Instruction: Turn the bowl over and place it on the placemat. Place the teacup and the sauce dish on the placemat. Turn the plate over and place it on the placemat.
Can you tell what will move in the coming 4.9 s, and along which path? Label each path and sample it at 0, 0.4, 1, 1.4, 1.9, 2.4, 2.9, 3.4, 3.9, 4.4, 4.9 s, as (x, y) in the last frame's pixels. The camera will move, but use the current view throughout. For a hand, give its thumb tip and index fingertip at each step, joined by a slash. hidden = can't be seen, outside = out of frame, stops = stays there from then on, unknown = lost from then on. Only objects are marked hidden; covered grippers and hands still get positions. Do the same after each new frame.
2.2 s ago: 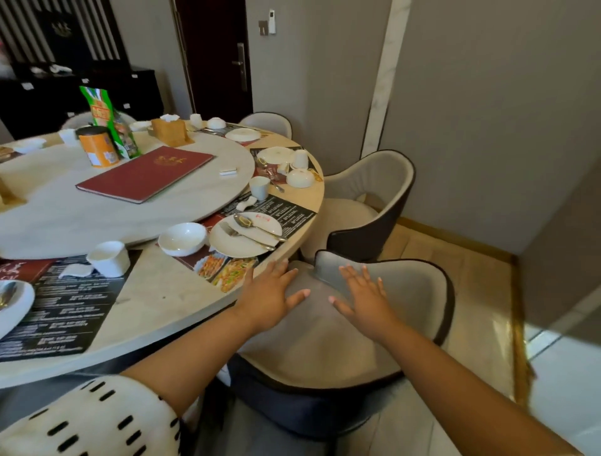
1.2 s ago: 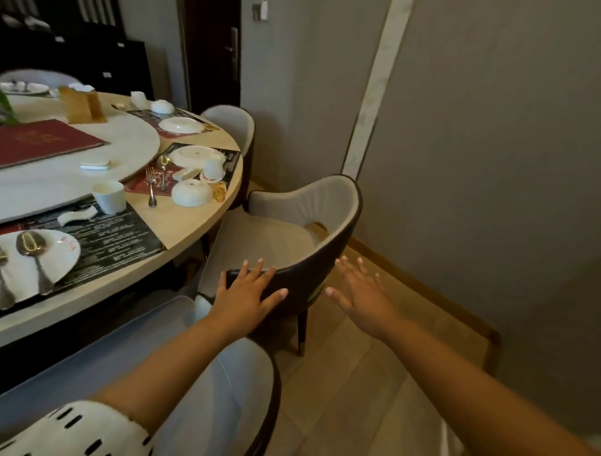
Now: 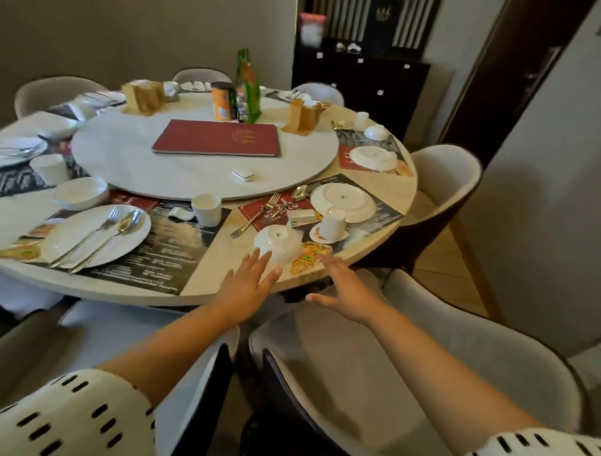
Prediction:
white bowl: (278, 243) (275, 245) (274, 234) (270, 246) (254, 259) stops
white teacup: (332, 224) (332, 224) (332, 224) (332, 224) (332, 224) (332, 224) (326, 222) (322, 220) (316, 226) stops
small white sauce dish: (302, 216) (302, 216) (302, 216) (302, 216) (302, 216) (302, 216) (311, 215) (296, 208) (290, 222) stops
white plate: (343, 201) (343, 201) (343, 201) (343, 201) (343, 201) (343, 201) (343, 201) (343, 201) (343, 201) (342, 203) (339, 219)
left hand: (278, 267)/(271, 247) (269, 217)/(273, 214) (247, 200)/(266, 207) (245, 219)/(251, 220) (232, 230)/(233, 234) (255, 201)/(249, 192) (311, 218)/(313, 206) (298, 209)/(301, 193) (286, 227)/(289, 211) (310, 183)/(307, 187) (333, 169)/(329, 177)
right hand: (305, 296)/(318, 251) (263, 260)/(279, 215) (263, 226)/(269, 212) (287, 207)/(281, 209) (274, 216)/(265, 213) (310, 195)/(318, 181) (320, 228)/(333, 211) (309, 223)/(327, 206) (300, 234)/(321, 210) (360, 188)/(372, 180) (337, 200)/(361, 189)

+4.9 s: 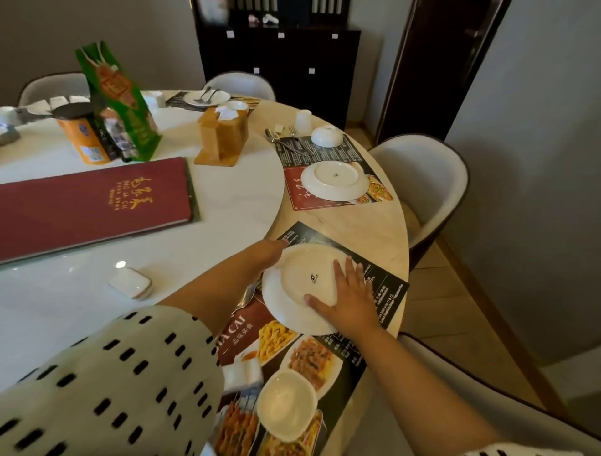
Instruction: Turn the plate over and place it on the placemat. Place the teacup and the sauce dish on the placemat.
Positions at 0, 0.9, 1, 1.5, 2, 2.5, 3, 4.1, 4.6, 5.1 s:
white teacup: (286, 404) (286, 404) (286, 404) (286, 404) (286, 404) (286, 404) (286, 404) (302, 332) (315, 211) (303, 219)
small white sauce dish: (241, 375) (241, 375) (241, 375) (241, 375) (241, 375) (241, 375) (241, 375) (241, 320) (291, 242) (290, 244)
white plate: (310, 287) (313, 274) (315, 266) (345, 278) (340, 299) (329, 300) stops
left hand: (288, 240)/(284, 248) (288, 231)/(293, 234) (293, 221)/(301, 222) (365, 271)/(380, 256) (301, 270)/(301, 283) (289, 277)/(288, 281) (289, 282)/(285, 289) (248, 335)/(240, 307) (292, 252)/(279, 239) (293, 251)/(279, 240)
right hand: (307, 293)/(338, 256) (326, 274)/(352, 247) (339, 247)/(356, 238) (383, 220)/(375, 239) (393, 288)/(396, 279) (364, 290)/(379, 281) (356, 297)/(382, 282) (276, 352)/(303, 295) (302, 222)/(318, 194) (290, 232)/(303, 202)

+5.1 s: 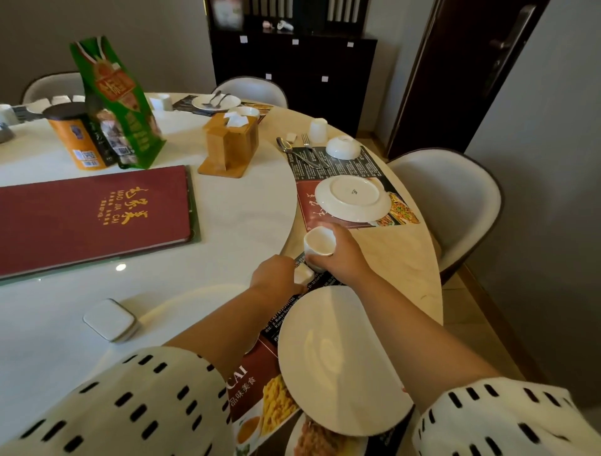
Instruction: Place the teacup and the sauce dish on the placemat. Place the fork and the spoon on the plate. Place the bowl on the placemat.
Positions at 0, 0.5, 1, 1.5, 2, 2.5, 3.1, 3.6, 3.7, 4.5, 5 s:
small white sauce dish: (303, 274) (294, 281) stops
white plate: (344, 360) (346, 359) (328, 398) (325, 398) (333, 397) stops
metal fork: (189, 373) (189, 373) (189, 373) (189, 373) (159, 436) (151, 426) (322, 387) (327, 400) (327, 401) (328, 410) (330, 412)
metal spoon: (245, 324) (245, 324) (245, 324) (245, 324) (224, 375) (239, 359) (368, 356) (345, 365) (344, 365) (350, 370) (349, 371)
left hand: (306, 282)/(290, 268) (288, 334)/(278, 338) (271, 378)/(254, 401) (242, 361)/(234, 381) (158, 450)/(141, 425) (143, 434)/(138, 434) (324, 400)/(314, 390) (330, 413)/(319, 413) (331, 412)/(322, 413) (327, 422)/(313, 409) outside
right hand: (303, 260)/(319, 224) (384, 310)/(387, 294) (368, 349)/(375, 324) (353, 346)/(359, 324) (221, 359)/(239, 342) (227, 357)/(236, 361) (357, 360)/(362, 368) (340, 371)/(344, 375) (338, 370)/(342, 373) (346, 353)/(352, 349) outside

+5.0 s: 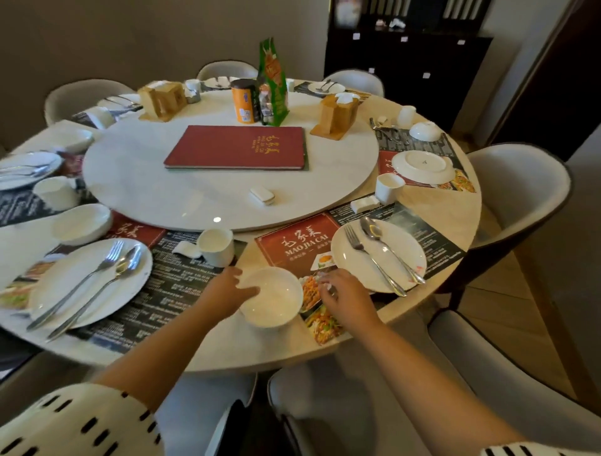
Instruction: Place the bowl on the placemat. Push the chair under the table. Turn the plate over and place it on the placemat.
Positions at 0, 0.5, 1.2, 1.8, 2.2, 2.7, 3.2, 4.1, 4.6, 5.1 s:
white bowl: (270, 297) (275, 267) (287, 241) stops
white plate: (423, 166) (423, 166) (423, 166) (423, 166) (423, 166) (423, 166) (423, 166) (423, 166) (425, 168) (412, 179)
left hand: (258, 290)/(243, 273) (256, 279)/(251, 271) (274, 246)/(267, 252) (329, 350)/(316, 314) outside/(546, 411) outside outside (593, 183)/(544, 176) (439, 150)/(420, 161) (406, 164)/(398, 175)
right hand: (319, 283)/(317, 276) (311, 311)/(314, 287) (309, 315)/(313, 285) (372, 345)/(369, 318) outside outside outside (562, 186)/(537, 170) (459, 166)/(446, 147) (433, 165)/(423, 147)

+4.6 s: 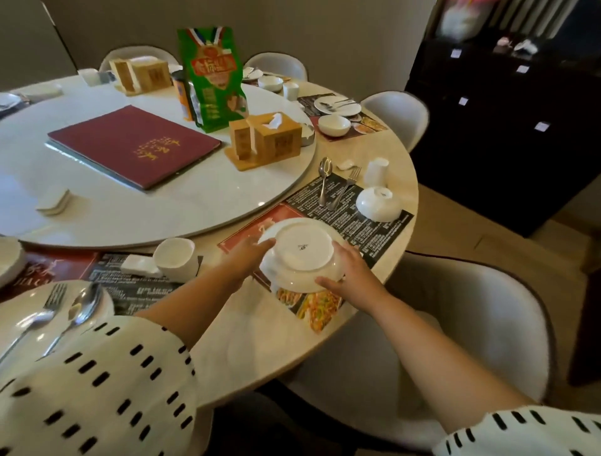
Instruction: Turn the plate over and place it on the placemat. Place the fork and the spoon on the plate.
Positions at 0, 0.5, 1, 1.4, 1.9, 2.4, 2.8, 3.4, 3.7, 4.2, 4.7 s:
white plate: (301, 254) (301, 258) (298, 247) (308, 211) (323, 254) (337, 240) stops
metal fork: (346, 187) (346, 187) (346, 187) (346, 187) (346, 187) (346, 187) (346, 187) (346, 187) (344, 193) (344, 180) (367, 156)
metal spoon: (324, 180) (324, 180) (324, 180) (324, 180) (324, 180) (324, 180) (324, 180) (324, 180) (324, 180) (325, 177) (328, 164)
left hand: (277, 239)/(266, 241) (270, 237)/(260, 246) (266, 223)/(269, 227) (314, 192)/(319, 186) (332, 265)/(305, 233) (308, 252)/(302, 252) (311, 254)/(303, 254) (303, 217)/(295, 219) (305, 188)/(301, 188) (324, 177)/(317, 178) (326, 165)/(321, 169)
right hand: (315, 277)/(333, 238) (301, 255)/(325, 223) (304, 247)/(329, 217) (343, 173)/(325, 192) (364, 246)/(352, 241) (374, 218)/(369, 217) (368, 216)/(366, 213) (365, 191)/(367, 196) (345, 180)/(353, 184) (340, 178)/(345, 181) (364, 152)/(369, 154)

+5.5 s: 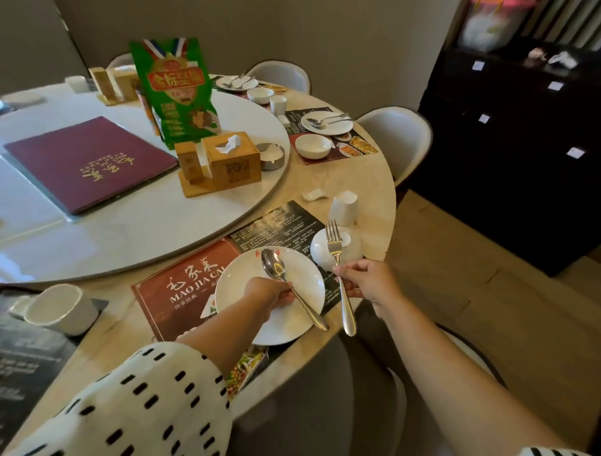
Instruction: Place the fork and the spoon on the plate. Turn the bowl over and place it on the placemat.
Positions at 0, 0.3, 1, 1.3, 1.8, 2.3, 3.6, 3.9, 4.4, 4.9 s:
metal fork: (341, 276) (344, 283) (265, 304) stops
white bowl: (336, 248) (336, 248) (336, 248) (336, 248) (336, 248) (336, 248) (339, 239) (336, 242) (313, 223) (171, 271)
left hand: (292, 287)/(291, 291) (294, 285)/(292, 292) (224, 319)/(215, 306) (226, 322)/(221, 305) (224, 323)/(218, 305) (213, 287)/(203, 293) (323, 220)/(322, 221) (320, 225)/(319, 228) (289, 220)/(286, 217) (140, 279)/(139, 280)
right hand: (333, 270)/(335, 272) (336, 276)/(339, 278) (258, 300)/(261, 300) (261, 299)/(264, 298) (326, 282)/(319, 289) (321, 271)/(319, 273) (361, 211)/(351, 226) (362, 219)/(351, 228) (368, 211)/(355, 212) (296, 249)/(295, 244)

